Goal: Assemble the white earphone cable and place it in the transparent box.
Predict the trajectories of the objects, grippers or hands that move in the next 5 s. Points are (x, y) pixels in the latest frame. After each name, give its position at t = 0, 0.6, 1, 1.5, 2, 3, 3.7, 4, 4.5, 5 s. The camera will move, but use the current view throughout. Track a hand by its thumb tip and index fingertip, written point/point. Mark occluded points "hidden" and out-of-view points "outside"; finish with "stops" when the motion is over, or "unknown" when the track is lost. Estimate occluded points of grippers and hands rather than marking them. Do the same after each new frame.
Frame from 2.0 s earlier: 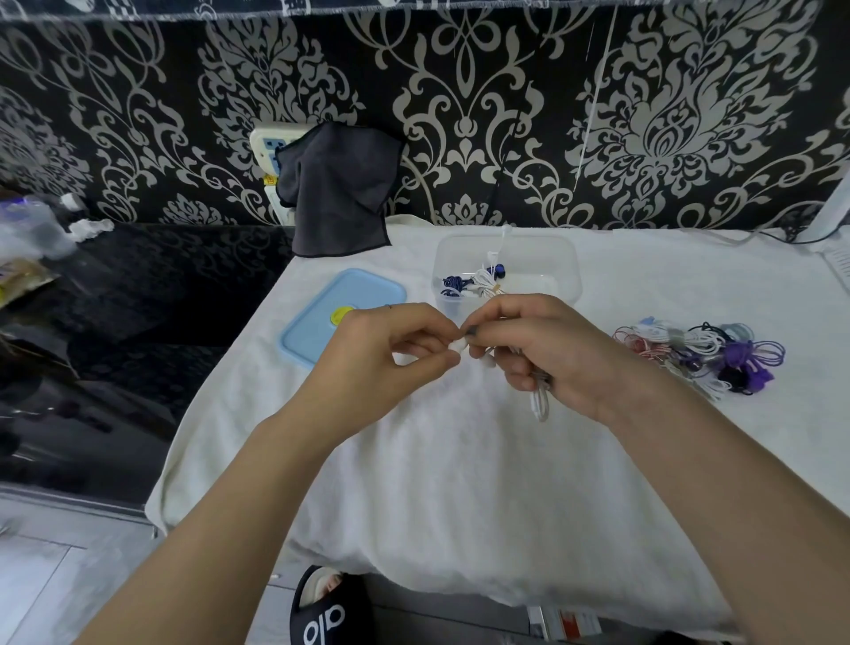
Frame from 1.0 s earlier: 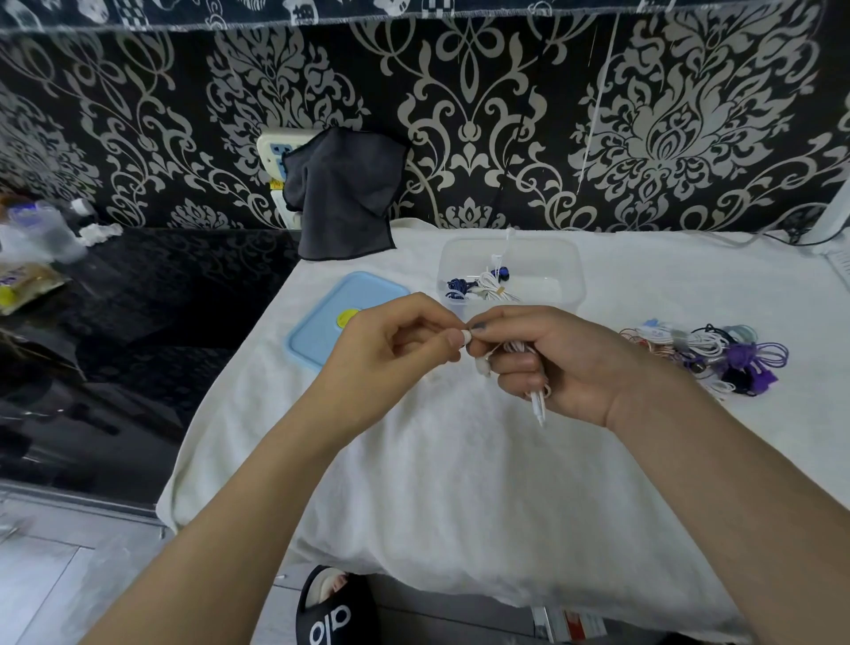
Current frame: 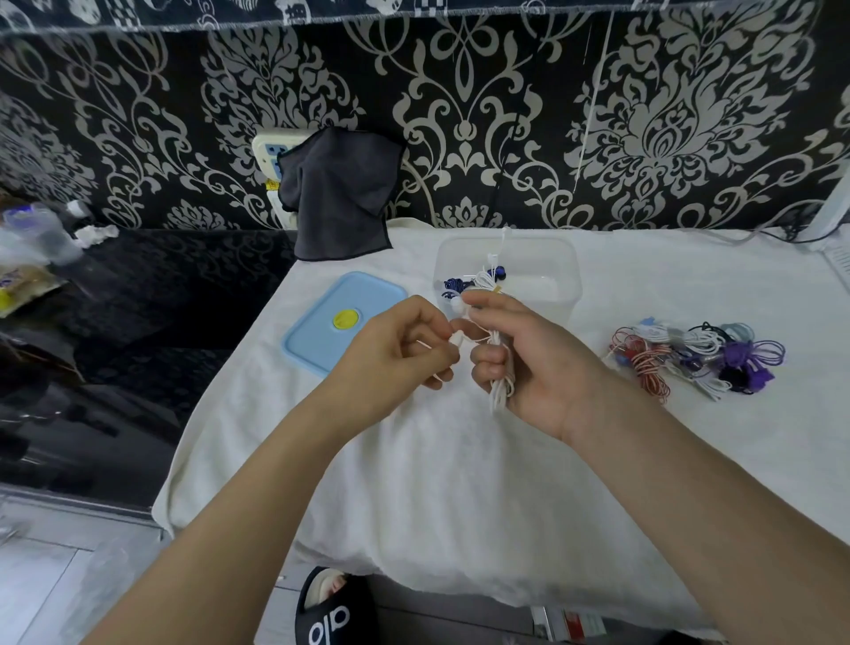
white earphone cable bundle: (499, 372) (505, 386) (510, 379) (515, 383) (518, 387) (520, 382) (529, 384) (527, 383) (519, 382) (517, 382)
small white ear tip: hidden hidden (425, 374) (445, 350) (449, 350) (460, 347) (461, 344) (459, 333) (462, 321) (463, 314)
left hand: (450, 353)/(445, 341) (419, 367)/(427, 351) (422, 373)/(426, 371) (445, 359)/(440, 348) (448, 360)/(443, 346) (456, 363)/(454, 343) (455, 363)/(455, 345) (460, 348)/(456, 337) (458, 325)/(452, 330) (436, 306)/(461, 315)
right hand: (465, 316)/(459, 299) (457, 334)/(457, 338) (465, 334)/(463, 334) (467, 334)/(458, 333) (467, 338)/(456, 337) (465, 345)/(459, 336) (476, 346)/(474, 341) (472, 335)/(477, 333) (466, 327)/(466, 321) (465, 317)/(460, 314)

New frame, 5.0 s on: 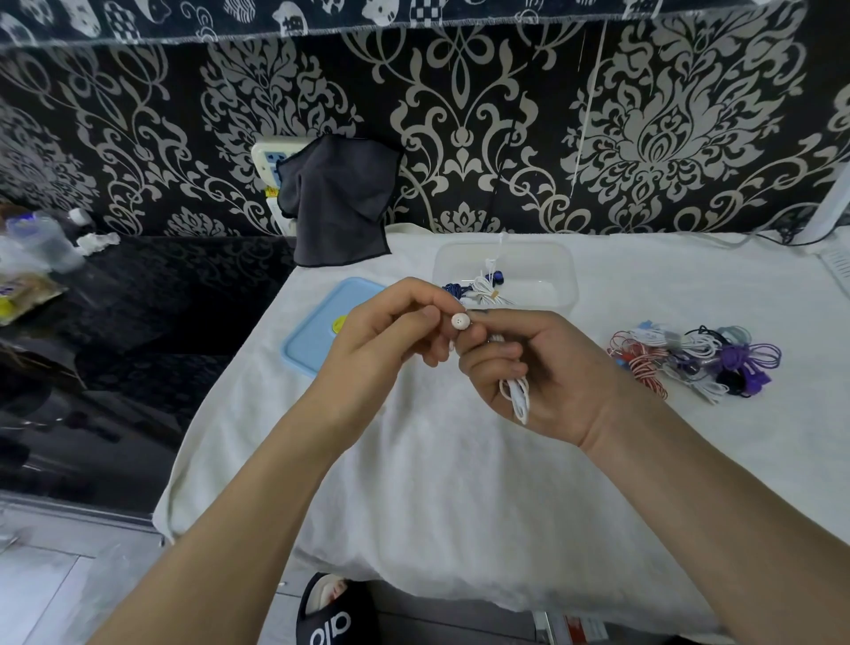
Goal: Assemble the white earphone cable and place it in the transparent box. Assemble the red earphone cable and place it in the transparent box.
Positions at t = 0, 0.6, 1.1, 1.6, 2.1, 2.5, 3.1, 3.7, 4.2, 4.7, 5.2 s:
white earphone cable bundle: (514, 387) (514, 384) (562, 279) (516, 294) (530, 292) stops
red earphone cable bundle: (639, 359) (639, 359) (639, 359) (639, 359) (639, 359) (639, 359) (635, 367) (693, 399) (638, 399) (628, 433) (557, 447)
small white ear tip: (460, 321) (502, 273) (530, 242) hidden hidden hidden hidden hidden hidden hidden hidden
left hand: (432, 313)/(458, 321) (463, 319)/(460, 321) (459, 285)/(460, 271) (478, 297)/(467, 274) (473, 307)/(464, 282) (477, 320)/(466, 286) (518, 378)/(523, 341) (564, 406)/(552, 339) (586, 400)/(572, 377) (520, 361)/(535, 377) (466, 357)/(483, 372)
right hand: (461, 323)/(457, 320) (464, 324)/(461, 317) (538, 249)/(533, 241) (524, 279)/(523, 278) (484, 247)/(480, 248) (508, 262)/(496, 258) (627, 379)/(617, 359) (628, 348)/(634, 352) (591, 347)/(580, 371) (566, 369)/(542, 378) (514, 395)/(495, 382)

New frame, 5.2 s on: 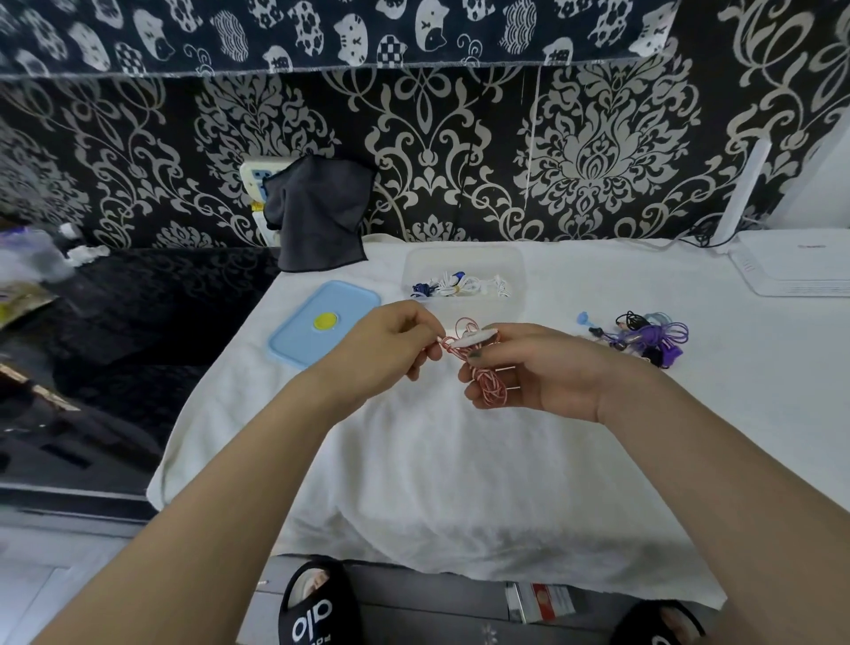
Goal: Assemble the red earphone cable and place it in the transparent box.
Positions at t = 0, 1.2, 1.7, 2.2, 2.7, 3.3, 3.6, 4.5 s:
red earphone cable bundle: (483, 372) (426, 397) (421, 407) (429, 401) (420, 399) (422, 384) (426, 382) (411, 372)
left hand: (428, 333)/(442, 343) (392, 336)/(392, 348) (380, 352)/(386, 365) (319, 365)/(333, 363) (350, 374)/(350, 374) (377, 338)/(379, 338) (383, 343)/(393, 344) (369, 337)/(386, 337)
right hand: (467, 362)/(452, 352) (408, 373)/(413, 369) (403, 365)/(391, 361) (407, 358)/(402, 353) (406, 354)/(398, 357) (410, 333)/(403, 334) (422, 332)/(413, 328) (396, 327)/(389, 326)

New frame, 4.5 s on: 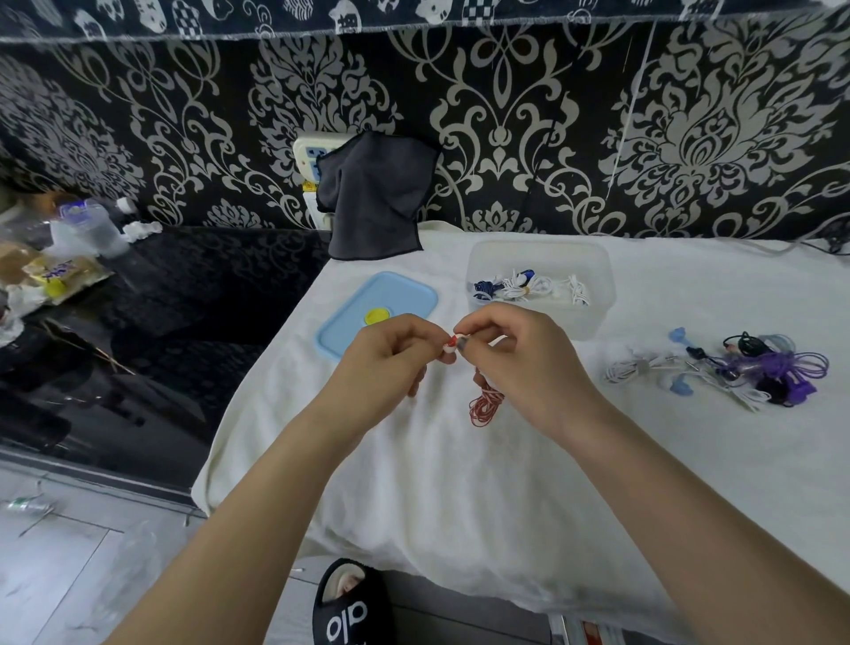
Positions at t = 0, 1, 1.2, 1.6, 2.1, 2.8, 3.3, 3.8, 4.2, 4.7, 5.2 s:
red earphone cable bundle: (486, 399) (487, 389) (490, 391) (493, 395) (491, 396) (491, 397) (495, 401) (493, 403) (492, 397) (474, 387) (476, 384)
small white ear tip: (446, 348) (448, 332) (449, 331) (450, 338) (448, 338) (453, 335) (457, 338) (458, 337) (465, 321) (464, 314) (463, 307)
left hand: (433, 348)/(452, 349) (450, 339)/(454, 332) (449, 338)/(456, 330) (450, 345)/(460, 339) (446, 344)/(453, 337) (456, 349)/(457, 341) (465, 356)/(460, 335) (459, 347)/(459, 342) (463, 333)/(458, 327) (460, 317)/(455, 314) (466, 320)/(461, 308)
right hand: (464, 339)/(457, 337) (468, 329)/(462, 322) (467, 330)/(464, 324) (467, 334)/(462, 326) (467, 333)/(462, 329) (474, 332)/(464, 333) (473, 337)/(478, 345) (469, 337)/(472, 343) (476, 328)/(481, 335) (463, 318)/(458, 320) (467, 310)/(468, 313)

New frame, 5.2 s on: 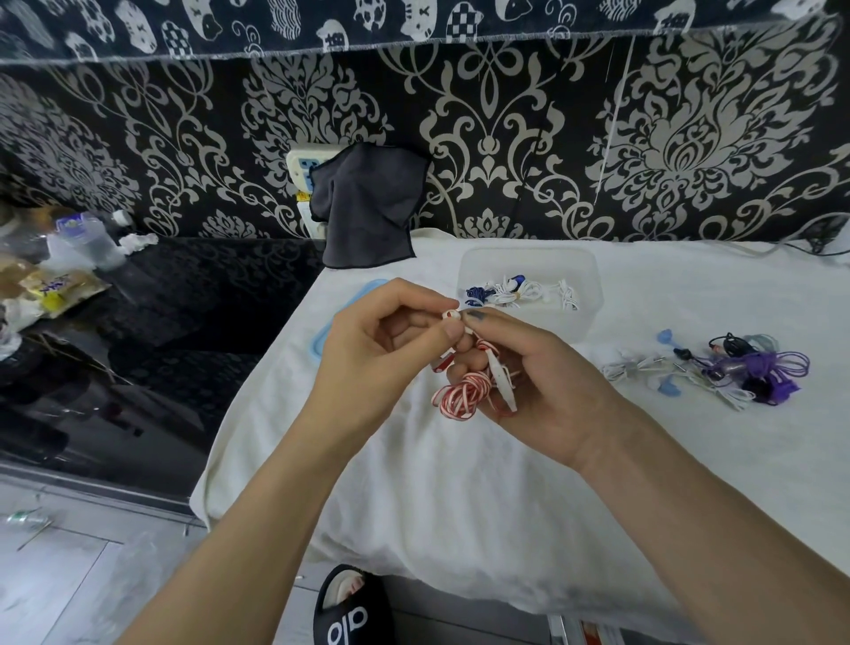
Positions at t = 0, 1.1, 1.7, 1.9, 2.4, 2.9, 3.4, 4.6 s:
small white ear tip: (452, 315) (453, 318) (455, 329) (454, 333) (451, 333) (452, 328) (450, 322) (466, 308)
left hand: (454, 327)/(449, 316) (448, 328)/(446, 315) (450, 344)/(452, 333) (454, 347)/(445, 334) (451, 345)/(442, 334) (450, 337)/(451, 328) (453, 337)/(442, 320) (455, 313)/(455, 311)
right hand: (455, 318)/(455, 321) (470, 314)/(459, 309) (480, 314)/(470, 309) (476, 322)/(466, 318) (469, 326)/(464, 320) (472, 322)/(467, 320) (466, 325)/(461, 331) (470, 309)/(468, 318)

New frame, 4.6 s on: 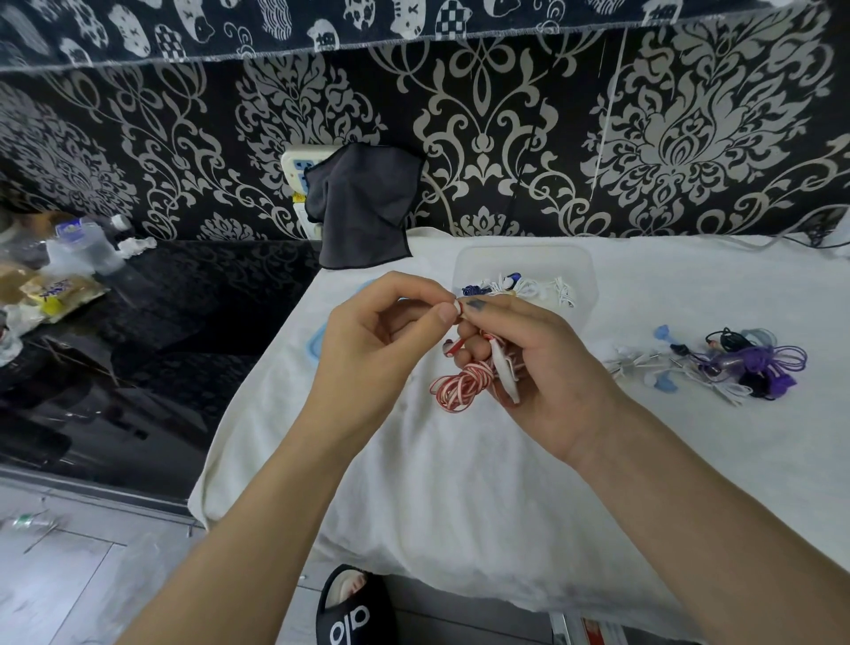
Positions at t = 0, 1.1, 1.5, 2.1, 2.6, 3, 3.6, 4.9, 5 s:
red earphone cable bundle: (466, 383) (489, 378) (498, 377) (509, 379) (502, 385) (509, 385) (500, 385) (482, 412) (476, 404)
small white ear tip: (457, 307) (469, 302) (475, 299) (469, 298) (463, 300) (466, 301) hidden (439, 328) (445, 326)
left hand: (446, 312)/(446, 310) (463, 314)/(461, 307) (471, 312)/(468, 302) (470, 311)/(461, 304) (464, 310)/(453, 292) (462, 316)/(450, 319) (461, 307)/(454, 320) (445, 333)/(446, 330) (450, 331)/(447, 322)
right hand: (461, 308)/(458, 317) (473, 292)/(481, 319) (476, 295)/(483, 306) (480, 292)/(475, 298) (473, 294)/(471, 307) (473, 296)/(469, 306) (473, 296)/(453, 297) (454, 305)/(441, 332) (456, 306)/(447, 329)

